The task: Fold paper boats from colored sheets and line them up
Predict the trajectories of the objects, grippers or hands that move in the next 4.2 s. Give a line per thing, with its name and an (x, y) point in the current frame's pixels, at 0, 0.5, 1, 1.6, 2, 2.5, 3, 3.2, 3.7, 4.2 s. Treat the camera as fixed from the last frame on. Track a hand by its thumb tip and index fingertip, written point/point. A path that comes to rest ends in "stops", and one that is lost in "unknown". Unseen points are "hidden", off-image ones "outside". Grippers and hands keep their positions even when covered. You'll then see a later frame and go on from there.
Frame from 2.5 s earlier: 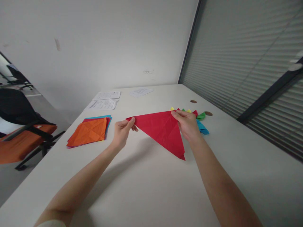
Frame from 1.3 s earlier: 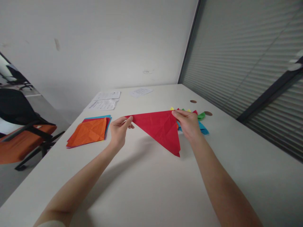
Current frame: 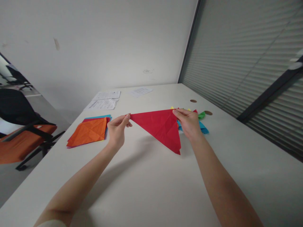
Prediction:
left hand: (129, 116)/(131, 118) (129, 115)/(129, 118) (128, 115)/(129, 117) (136, 118)/(132, 114) (131, 116)/(130, 118) stops

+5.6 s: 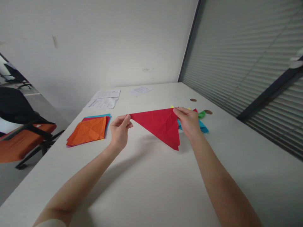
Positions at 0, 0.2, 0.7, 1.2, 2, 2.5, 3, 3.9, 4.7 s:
left hand: (130, 116)/(128, 118) (130, 116)/(128, 118) (130, 115)/(127, 117) (134, 118)/(133, 124) (132, 116)/(130, 121) (132, 115)/(130, 120) (133, 116)/(131, 119) (133, 117)/(130, 123) (133, 117)/(129, 122)

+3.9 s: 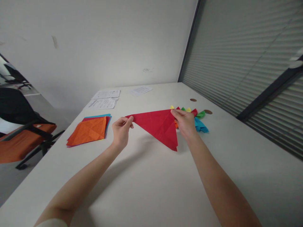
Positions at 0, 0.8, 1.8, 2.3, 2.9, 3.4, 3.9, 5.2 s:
red paper sheet: (159, 125) (157, 125) (156, 126) (154, 125) (150, 124) (149, 126) (155, 157) (171, 131)
left hand: (133, 117)/(130, 123) (133, 117)/(129, 122) (127, 113)/(125, 119) (140, 120)/(140, 127) (147, 125)/(148, 131) (144, 123)/(144, 129) (155, 146)/(152, 153) (147, 133)/(146, 141)
right hand: (170, 110)/(170, 109) (169, 111)/(168, 110) (169, 112)/(168, 111) (167, 112)/(166, 111) (166, 112)/(164, 112) (165, 113)/(164, 115) (155, 123)/(155, 127) (185, 108)/(187, 111)

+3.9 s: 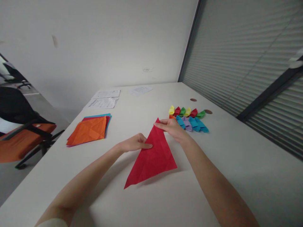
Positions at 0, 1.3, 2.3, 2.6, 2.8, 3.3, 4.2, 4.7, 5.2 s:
red paper sheet: (154, 158) (170, 131) (158, 124) (162, 126) (159, 125) (147, 141) (152, 134) (147, 129) (146, 131)
left hand: (154, 147)/(151, 154) (146, 133)/(145, 141) (130, 117)/(131, 118) (134, 119)/(136, 115) (139, 122)/(137, 120) (141, 123)/(139, 127) (143, 126)/(143, 124) (138, 120)/(137, 120) (138, 120)/(136, 120)
right hand: (154, 123)/(154, 127) (184, 108)/(187, 111) (179, 109)/(180, 113) (180, 108)/(179, 113) (180, 109)/(178, 114) (160, 119)/(159, 117) (159, 116)/(158, 118) (160, 115)/(160, 116) (156, 119)/(158, 115)

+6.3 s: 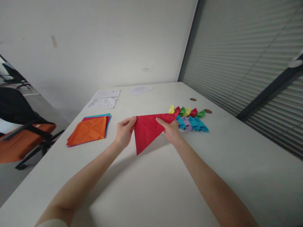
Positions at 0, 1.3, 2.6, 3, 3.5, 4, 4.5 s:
red paper sheet: (148, 129) (146, 125) (153, 133) (149, 136) (146, 139) stops
left hand: (137, 118)/(137, 121) (134, 117)/(134, 118) (141, 125)/(140, 125) (138, 127)/(137, 128) (135, 131)/(136, 131) (147, 139)/(148, 135) (152, 147)/(150, 135)
right hand: (157, 118)/(158, 116) (171, 109)/(172, 112) (171, 113)/(171, 116) (167, 119)/(166, 117) (149, 138)/(149, 132) stops

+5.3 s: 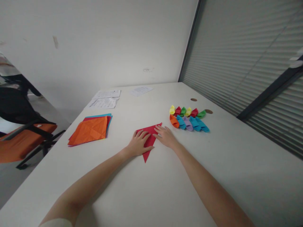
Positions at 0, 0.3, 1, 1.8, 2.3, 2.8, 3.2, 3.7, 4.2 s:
red paper sheet: (148, 139) (148, 139) (149, 139) (142, 129) (138, 129) (137, 129) (137, 127) (136, 119) (147, 130)
left hand: (154, 148)/(152, 135) (154, 149)/(151, 135) (154, 162)/(157, 138) (144, 136)/(144, 133) (139, 133)/(137, 125) (139, 132)/(135, 125) (144, 140)/(145, 130) (135, 120)/(137, 123) (144, 126)/(145, 127)

